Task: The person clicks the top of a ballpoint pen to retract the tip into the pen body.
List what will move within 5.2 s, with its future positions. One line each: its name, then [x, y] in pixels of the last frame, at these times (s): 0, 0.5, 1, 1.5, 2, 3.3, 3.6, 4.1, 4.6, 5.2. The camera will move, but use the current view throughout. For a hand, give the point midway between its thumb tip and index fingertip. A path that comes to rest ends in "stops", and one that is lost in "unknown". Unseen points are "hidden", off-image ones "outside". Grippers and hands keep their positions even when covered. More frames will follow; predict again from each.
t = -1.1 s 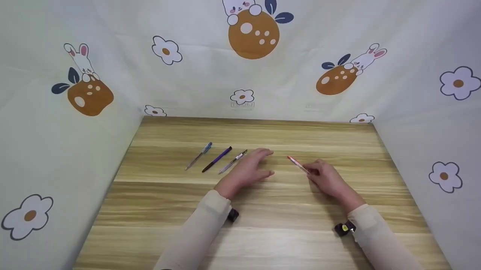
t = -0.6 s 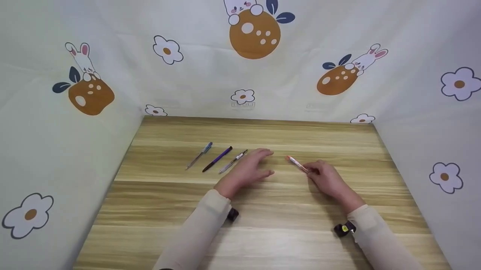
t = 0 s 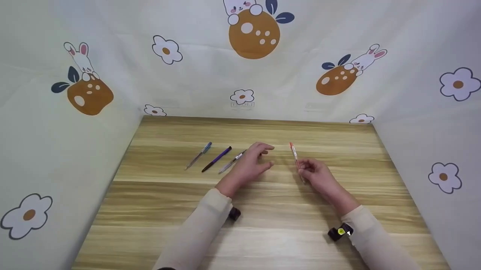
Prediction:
red and white ballpoint pen: [298, 164] [288, 163] [280, 166] [275, 165] [274, 165] [273, 165] [274, 165] [278, 164] [284, 162] [286, 162]
left hand: [272, 158] [271, 153] [273, 149] [274, 150] [273, 151] [271, 150] [272, 150] [271, 152] [263, 153] [259, 153]
right hand: [295, 170] [285, 171] [277, 175] [272, 175] [271, 175] [270, 174] [271, 174] [275, 172] [281, 169] [285, 168]

